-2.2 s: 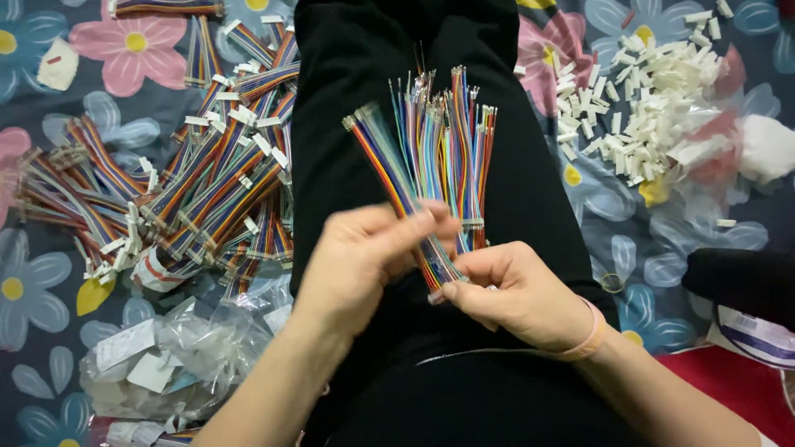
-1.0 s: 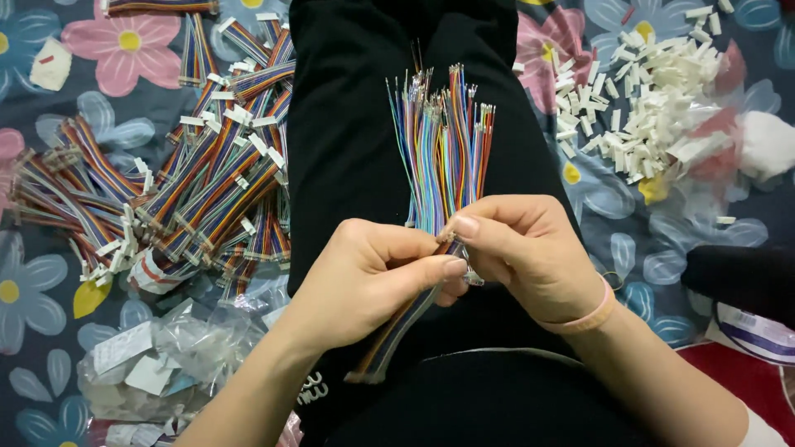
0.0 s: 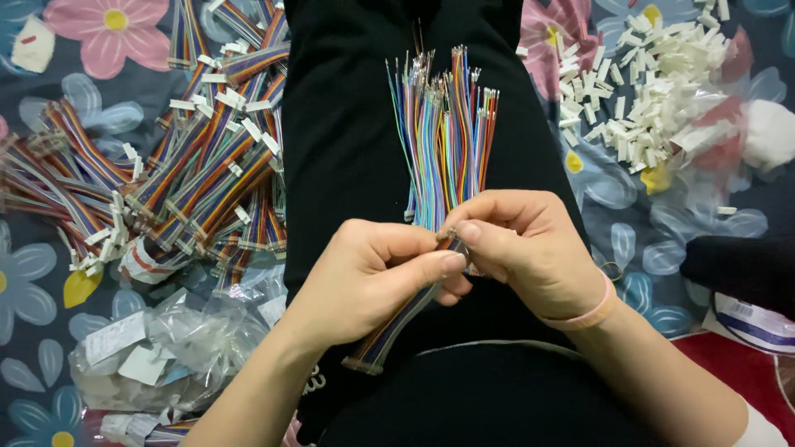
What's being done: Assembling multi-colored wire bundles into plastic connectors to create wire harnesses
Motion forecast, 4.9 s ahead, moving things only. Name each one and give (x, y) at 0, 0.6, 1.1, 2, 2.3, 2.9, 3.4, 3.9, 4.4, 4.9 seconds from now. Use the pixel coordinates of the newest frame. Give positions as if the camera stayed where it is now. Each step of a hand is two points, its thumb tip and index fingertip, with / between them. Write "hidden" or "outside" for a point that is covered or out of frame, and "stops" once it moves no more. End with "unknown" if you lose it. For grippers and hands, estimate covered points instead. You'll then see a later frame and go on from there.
left hand: (462, 265)/(467, 286) (455, 273)/(464, 286) (454, 267)/(462, 273) (454, 265)/(457, 285) (454, 265)/(457, 287) (451, 272)/(458, 284) (453, 278)/(464, 282) (456, 271)/(465, 276) (457, 274)/(459, 287) (452, 270)/(458, 282)
right hand: (459, 230)/(445, 239) (450, 248)/(451, 248) (453, 237)/(422, 238) (459, 231)/(449, 246) (465, 234)/(448, 240) (450, 243)/(448, 246) (447, 251)/(447, 246) (464, 245)/(459, 242) (456, 250)/(449, 247) (455, 239)/(434, 242)

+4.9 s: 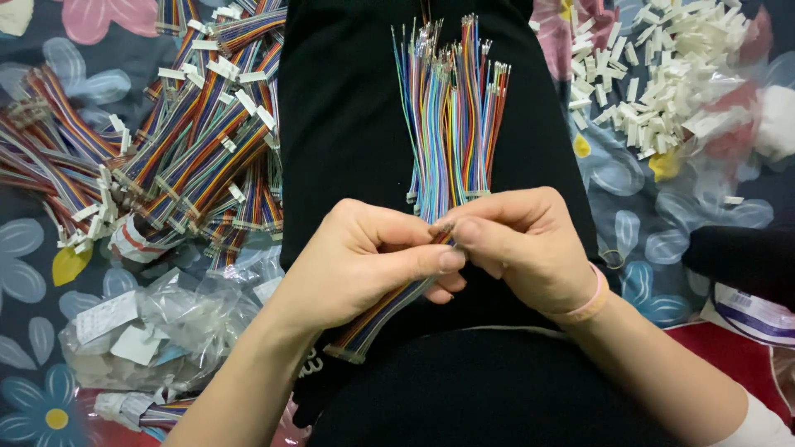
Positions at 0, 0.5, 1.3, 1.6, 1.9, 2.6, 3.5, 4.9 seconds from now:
rainbow wire bundle: (397, 298) (399, 297) (378, 230) (373, 229) (380, 253) (367, 286) (368, 282) (394, 277)
white plastic connector: hidden hidden (483, 224) (465, 210) (464, 222) (460, 245) (458, 243) (452, 249)
handful of white plastic connectors: hidden hidden (504, 243) (506, 242) (493, 222) (504, 266) (502, 263) (501, 251)
left hand: (457, 257)/(462, 269) (460, 255)/(461, 271) (435, 226)/(450, 231) (431, 227)/(449, 224) (443, 268)/(454, 270) (440, 272)/(442, 287) (441, 265)/(434, 283) (439, 264)/(427, 285)
right hand: (461, 224)/(438, 226) (450, 220)/(430, 221) (501, 198)/(447, 159) (473, 214)/(440, 177) (467, 235)/(443, 204) (466, 244)/(448, 243) (464, 245)/(446, 238) (462, 251)/(445, 236)

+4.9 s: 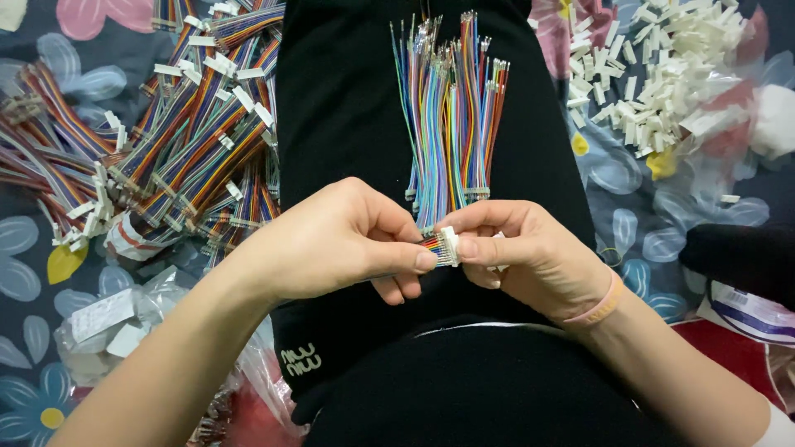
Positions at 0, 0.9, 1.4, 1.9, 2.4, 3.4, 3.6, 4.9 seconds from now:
rainbow wire bundle: (391, 273) (388, 273) (422, 249) (405, 239) (360, 194) (151, 125) stops
rainbow wire bundle: hidden hidden hidden hidden hidden (430, 164) (447, 149) (419, 284)
white plastic connector: (450, 246) (442, 246) (444, 245) (449, 234) (381, 182) (206, 111) stops
handful of white plastic connectors: (498, 248) (498, 243) (498, 244) (498, 237) hidden hidden (524, 255) (532, 216)
left hand: (437, 261)/(424, 282) (435, 264)/(419, 280) (429, 257)/(408, 289) (428, 248)/(397, 267) (372, 205)/(366, 226) (462, 194)/(480, 185) (471, 208)/(491, 198) (476, 246)/(443, 280)
right hand: (459, 248)/(442, 233) (446, 254)/(441, 246) (447, 249)/(441, 244) (449, 240)/(446, 236) (462, 211)/(451, 207) (463, 265)/(450, 269) (463, 260)/(461, 271) (468, 218)/(461, 206)

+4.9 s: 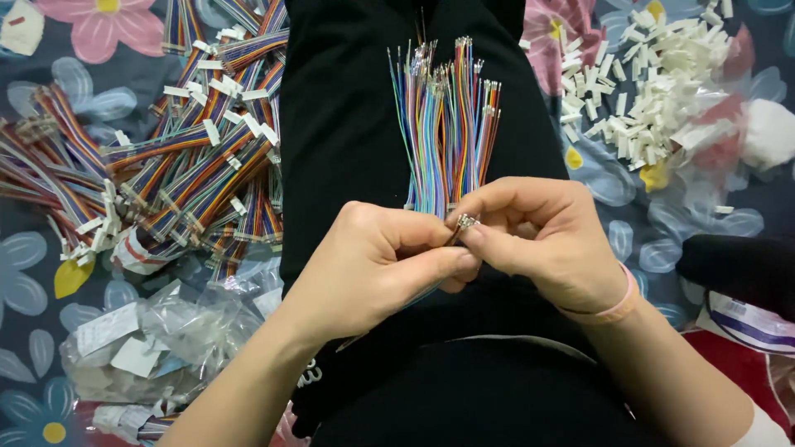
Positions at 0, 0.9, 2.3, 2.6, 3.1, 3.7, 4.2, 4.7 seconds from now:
rainbow wire bundle: (416, 296) (409, 303) (423, 282) (417, 292) (412, 292) (393, 292) (403, 241) (399, 238)
left hand: (471, 259)/(439, 292) (473, 271)/(473, 283) (467, 242)/(460, 276) (464, 251)/(473, 269) (461, 247)/(474, 272) (458, 241)/(456, 255) (446, 236)/(459, 239) (442, 233)/(454, 234)
right hand: (463, 232)/(456, 220) (461, 245)/(468, 235) (463, 208)/(445, 225) (455, 213)/(440, 224) (470, 205)/(434, 219) (472, 199)/(442, 218) (478, 205)/(461, 225) (477, 209)/(473, 244)

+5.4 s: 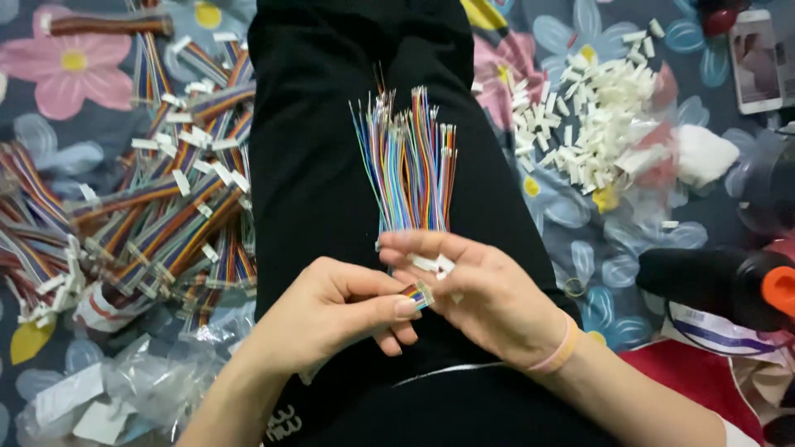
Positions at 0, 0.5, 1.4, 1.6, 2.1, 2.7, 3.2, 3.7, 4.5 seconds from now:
rainbow wire bundle: (370, 302) (362, 316) (339, 338) (338, 336) (336, 334) (330, 342) (330, 344) (337, 341) (386, 302)
white plastic connector: (424, 263) (420, 301) (433, 294) (432, 292) (428, 295) (421, 299) (420, 296) (419, 295) (409, 298)
handful of white plastic connectors: (445, 266) (454, 268) (469, 272) (470, 273) (471, 276) (464, 281) (469, 279) (470, 280) (462, 289)
left hand: (413, 309)/(429, 308) (415, 335)/(424, 341) (414, 315)/(415, 333) (414, 312)/(414, 330) (413, 311)/(411, 326) (410, 321)/(401, 338) (411, 317)/(404, 333) (414, 313)/(405, 331) (401, 311)/(381, 346)
right hand: (427, 287)/(388, 237) (430, 315)/(403, 301) (437, 295)/(424, 289) (439, 289)/(421, 282) (435, 297)/(421, 286) (430, 297)/(416, 291) (428, 295)/(420, 291) (426, 295)/(418, 290) (412, 303)/(411, 293)

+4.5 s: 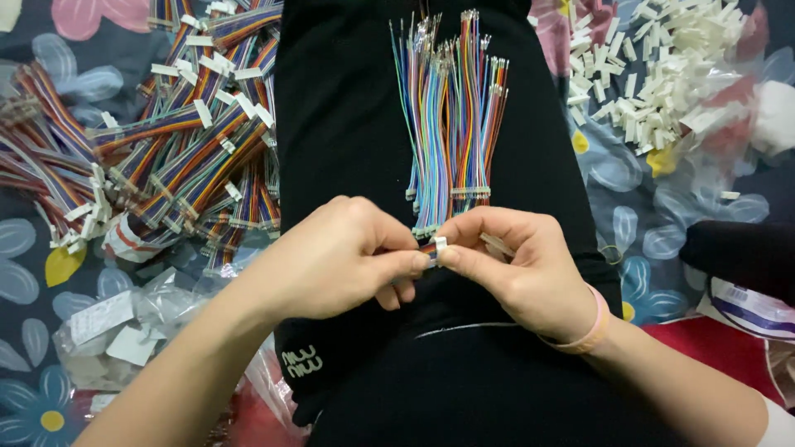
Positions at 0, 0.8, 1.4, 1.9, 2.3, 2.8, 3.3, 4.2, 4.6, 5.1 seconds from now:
rainbow wire bundle: (416, 252) (405, 238) (204, 150) stops
rainbow wire bundle: hidden hidden (463, 154) (466, 126) (455, 120) (403, 149) (394, 184) (412, 284) stops
white plastic connector: (441, 250) (446, 231) (263, 116) stops
handful of white plastic connectors: (496, 245) (498, 235) hidden hidden hidden (507, 248) (510, 264) hidden hidden hidden
left hand: (430, 263)/(406, 298) (432, 242)/(406, 258) (445, 242)/(436, 237) (474, 220)/(461, 219) (473, 217)/(481, 251) (456, 195)/(435, 239) (355, 112)/(387, 107) (468, 231)/(468, 250) (470, 234)/(474, 248) (466, 235)/(468, 251)
right hand: (440, 256)/(439, 246) (447, 235)/(443, 227) (461, 261)/(472, 252) (474, 205)/(447, 212) (465, 232)/(457, 247) (454, 245)/(458, 259) (458, 263)/(450, 269) (474, 178)/(457, 217) (475, 182)/(477, 220) (480, 180)/(507, 246)

